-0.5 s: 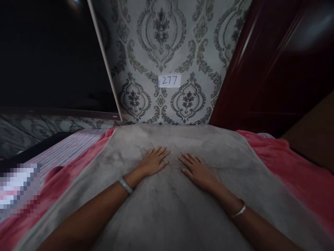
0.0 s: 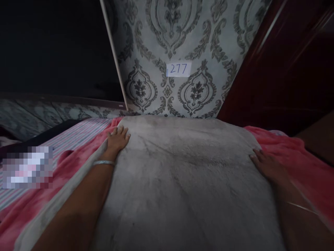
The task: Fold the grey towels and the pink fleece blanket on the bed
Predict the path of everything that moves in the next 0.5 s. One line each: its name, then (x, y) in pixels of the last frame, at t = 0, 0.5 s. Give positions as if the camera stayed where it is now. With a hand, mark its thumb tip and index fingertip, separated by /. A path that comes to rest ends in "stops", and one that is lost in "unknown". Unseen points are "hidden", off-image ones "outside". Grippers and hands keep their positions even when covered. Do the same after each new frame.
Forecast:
left hand: (129, 135)/(126, 129) (134, 142)/(134, 138)

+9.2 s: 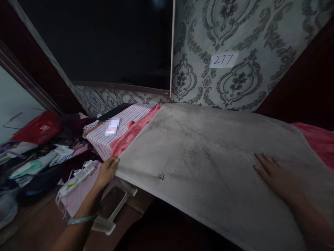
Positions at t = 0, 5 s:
left hand: (121, 159)/(119, 165) (143, 132)/(141, 136)
right hand: (256, 165)/(255, 155) outside

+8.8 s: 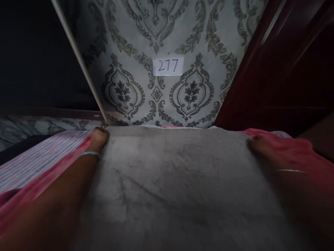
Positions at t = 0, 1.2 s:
grey towel: (180, 199) (187, 214)
left hand: (105, 130)/(102, 130) (115, 174)/(119, 161)
right hand: (246, 137)/(250, 136) (250, 180)/(244, 168)

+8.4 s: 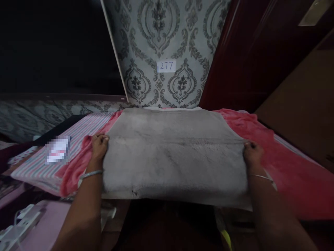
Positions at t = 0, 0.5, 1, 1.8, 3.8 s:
grey towel: (175, 146) (170, 147) (168, 147) (167, 150) (171, 139)
left hand: (108, 138)/(107, 138) (121, 139)/(120, 137) (132, 139)/(131, 141) (121, 140)/(122, 141) (82, 86)/(78, 92)

